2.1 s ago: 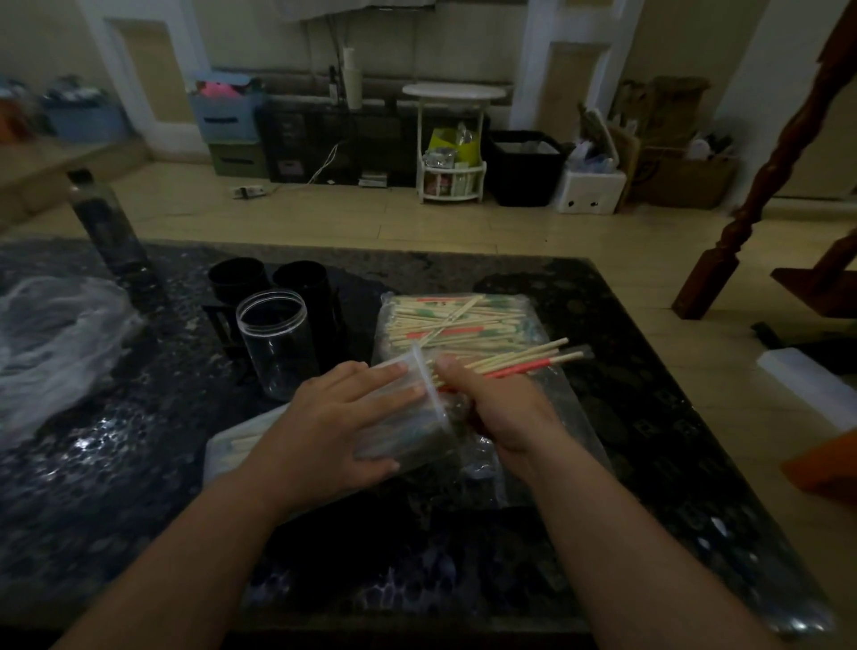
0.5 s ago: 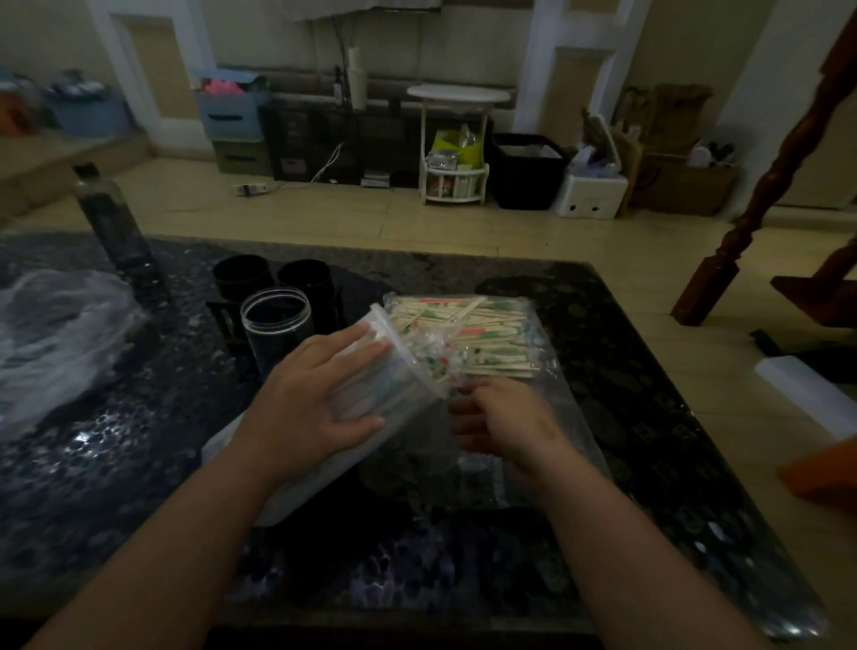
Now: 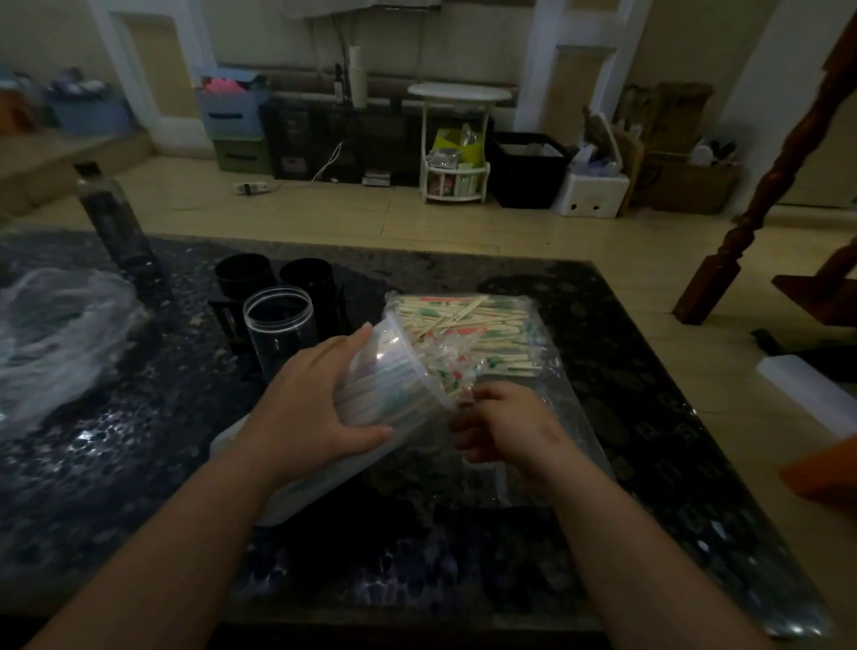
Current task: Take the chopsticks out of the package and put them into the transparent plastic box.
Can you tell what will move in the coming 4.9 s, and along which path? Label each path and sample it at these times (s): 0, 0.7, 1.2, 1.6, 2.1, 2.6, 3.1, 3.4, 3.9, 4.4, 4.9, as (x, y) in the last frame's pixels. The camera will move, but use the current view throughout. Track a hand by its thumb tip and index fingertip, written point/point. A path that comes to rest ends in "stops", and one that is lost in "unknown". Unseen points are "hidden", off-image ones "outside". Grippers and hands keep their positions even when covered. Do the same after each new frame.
bunch of wrapped chopsticks: hidden hidden hidden hidden (514, 438) (514, 432) (526, 467) (521, 446) (526, 382) (553, 341) (493, 363)
left hand: (389, 436)/(369, 318) (396, 425)/(397, 341) (395, 420)/(400, 338) (396, 420)/(400, 338) (388, 421)/(393, 340) (390, 428)/(397, 346) (388, 425)/(392, 344) (386, 427)/(388, 342) (388, 435)/(392, 353) (391, 442)/(400, 349) (398, 460)/(416, 369)

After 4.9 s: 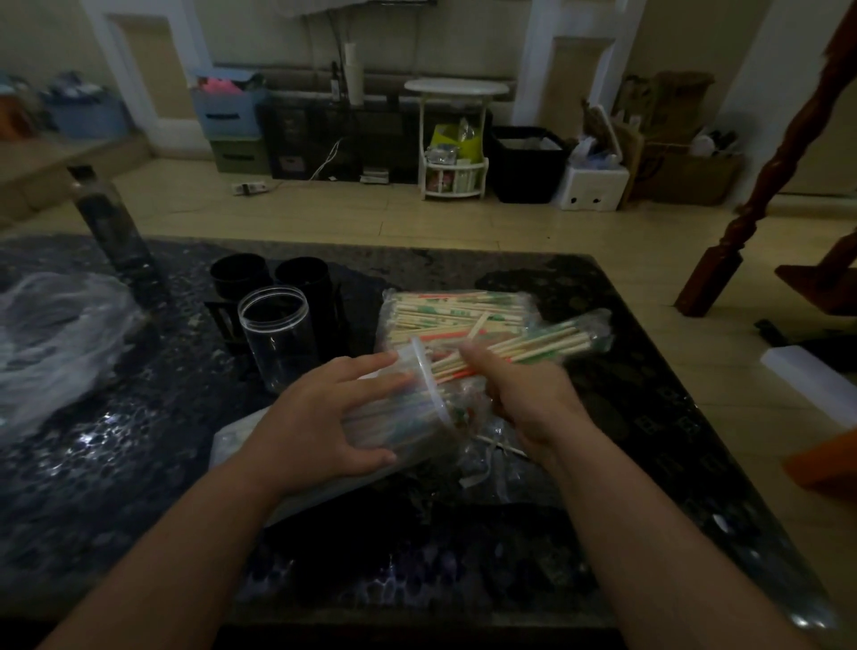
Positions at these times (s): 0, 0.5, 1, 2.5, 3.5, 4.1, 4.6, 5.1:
transparent plastic box: (335, 432) (336, 434) (337, 437) (329, 418) (328, 375) (329, 375) (331, 365) (330, 361)
bunch of wrapped chopsticks: (489, 359) (463, 371) (423, 381) hidden hidden hidden hidden hidden
left hand: (394, 459)/(411, 367) (397, 460)/(414, 380) (397, 462)/(415, 379) (387, 428)/(391, 347) (373, 367)/(348, 297) (369, 367)/(345, 297) (361, 355)/(330, 288) (365, 346)/(338, 283)
right hand: (462, 345)/(468, 345) (468, 346)/(480, 341) (486, 336)/(464, 345) (486, 466)/(502, 456) unknown

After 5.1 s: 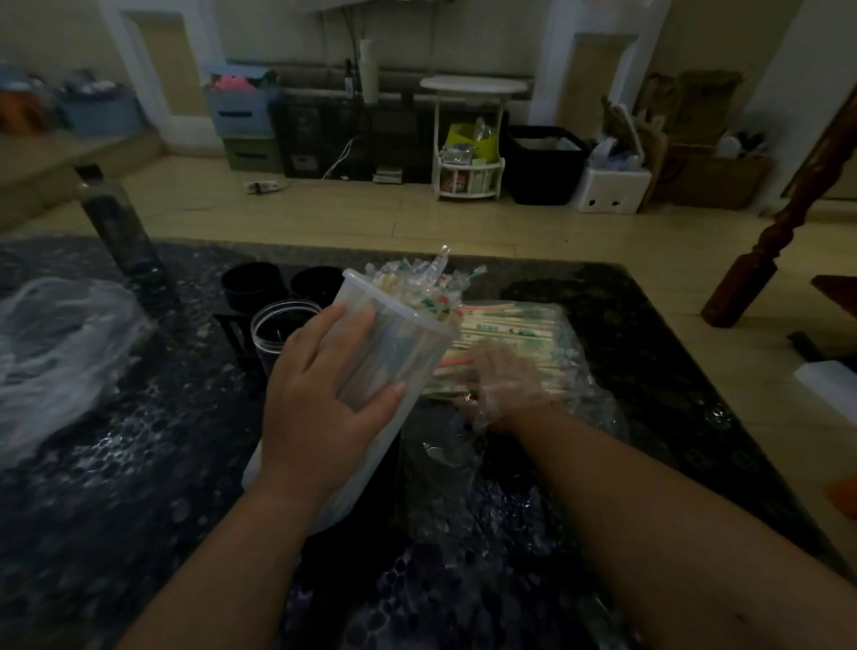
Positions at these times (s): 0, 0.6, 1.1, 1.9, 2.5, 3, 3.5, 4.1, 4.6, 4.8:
transparent plastic box: (356, 395) (354, 394) (353, 398) (358, 413) (349, 448) (340, 452) (336, 454) (335, 462) (343, 464) (347, 468)
bunch of wrapped chopsticks: hidden hidden hidden hidden hidden (539, 488) (551, 481) (636, 379) (591, 385) (543, 402)
left hand: (396, 378)/(365, 305) (391, 378)/(366, 307) (394, 379)/(372, 311) (405, 406)/(339, 296) (422, 463)/(385, 327) (411, 471)/(363, 326) (401, 474)/(358, 320) (398, 496)/(382, 333) (405, 505)/(395, 341) (410, 516)/(408, 350)
right hand: (453, 389)/(473, 348) (447, 395)/(470, 358) (450, 435)/(479, 412) (507, 504)/(495, 469) (499, 510)/(494, 470) (506, 495)/(482, 455) (516, 455)/(554, 486) (613, 327)/(588, 352) (555, 346)/(559, 374) (482, 397)/(484, 399)

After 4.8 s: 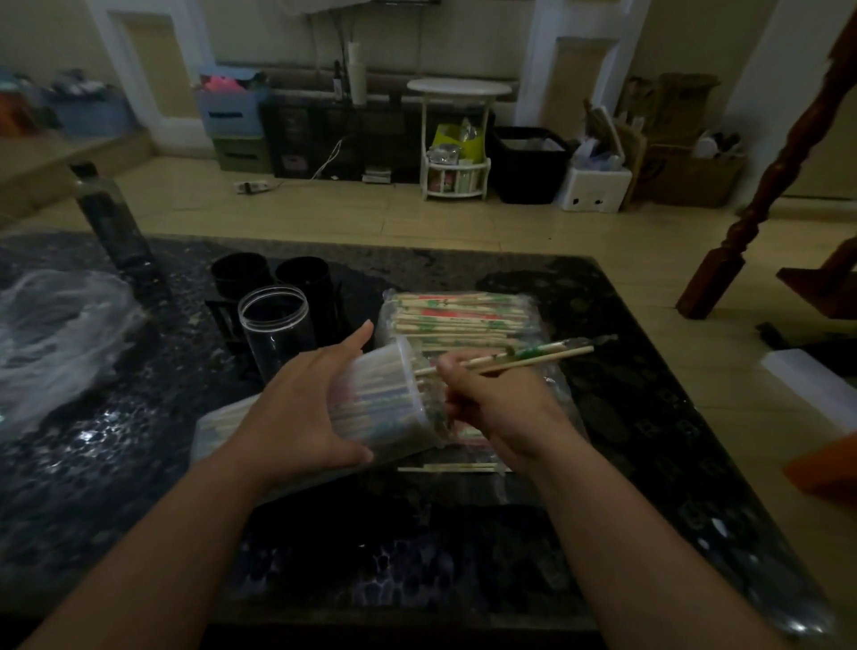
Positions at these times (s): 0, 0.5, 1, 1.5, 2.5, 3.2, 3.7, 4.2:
bunch of wrapped chopsticks: (489, 363) (431, 368) (395, 377) hidden hidden hidden hidden hidden
bunch of wrapped chopsticks: hidden hidden hidden hidden (484, 452) (489, 462) (488, 466) (520, 453)
left hand: (375, 462)/(373, 321) (375, 462)/(376, 321) (375, 460)/(374, 317) (373, 443)/(357, 302) (367, 436)/(349, 298) (370, 440)/(354, 300) (374, 446)/(362, 305) (367, 440)/(366, 338)
right hand: (438, 361)/(438, 361) (487, 330)/(489, 331) (444, 360)/(436, 352) (488, 464)/(484, 477) (477, 445)/(466, 436) (470, 462)/(467, 435) (474, 456)/(464, 448) (465, 452)/(467, 434)

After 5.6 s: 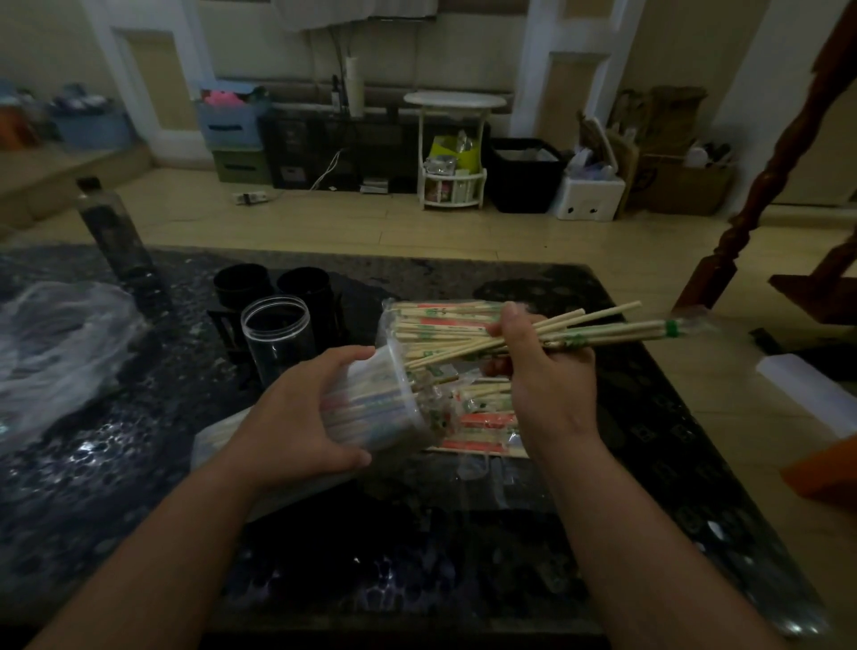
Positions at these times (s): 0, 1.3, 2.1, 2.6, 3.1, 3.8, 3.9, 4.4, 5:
bunch of wrapped chopsticks: (536, 338) (462, 370) (368, 397) hidden hidden hidden hidden hidden hidden
bunch of wrapped chopsticks: hidden hidden hidden hidden hidden (482, 447) (482, 448) (482, 460) (488, 466)
left hand: (373, 461)/(378, 349) (384, 476)/(397, 355) (380, 465)/(393, 349) (375, 450)/(377, 336) stops
right hand: (509, 306)/(490, 330) (509, 338)/(488, 348) (432, 357)/(422, 338) (469, 406)/(474, 418) (438, 450)/(455, 465) (462, 457)/(447, 411) (461, 455)/(444, 410) (461, 454)/(444, 419) (466, 454)/(457, 425)

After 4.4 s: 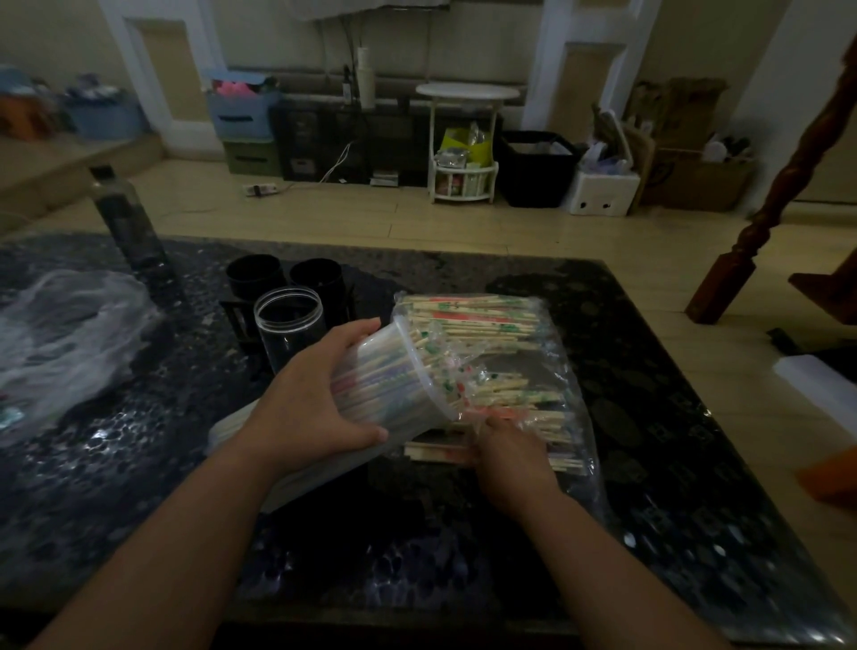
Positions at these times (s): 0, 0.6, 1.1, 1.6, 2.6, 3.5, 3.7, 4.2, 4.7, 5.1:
transparent plastic box: (333, 411) (331, 412) (329, 410) (330, 416) (337, 422) (343, 428) (341, 426) (338, 423) (334, 416) (332, 414)
bunch of wrapped chopsticks: (495, 457) (502, 463) (526, 458) (534, 380) (588, 341) (448, 370) (400, 383) hidden hidden hidden
left hand: (389, 441)/(390, 324) (387, 439)/(390, 327) (388, 433)/(388, 321) (390, 438)/(394, 326) (397, 457)/(413, 341) (402, 466)/(416, 343) (402, 465)/(418, 346) (400, 459)/(410, 341) (391, 442)/(393, 328) (388, 436)/(388, 321)
right hand: (474, 450)/(458, 414) (480, 450)/(470, 421) (461, 457)/(471, 444) (491, 367)/(517, 389) (569, 293)/(534, 323) (516, 322)/(517, 311) (464, 344)/(442, 327) (490, 345)/(462, 351) (475, 470)/(487, 468) (457, 425)/(471, 428)

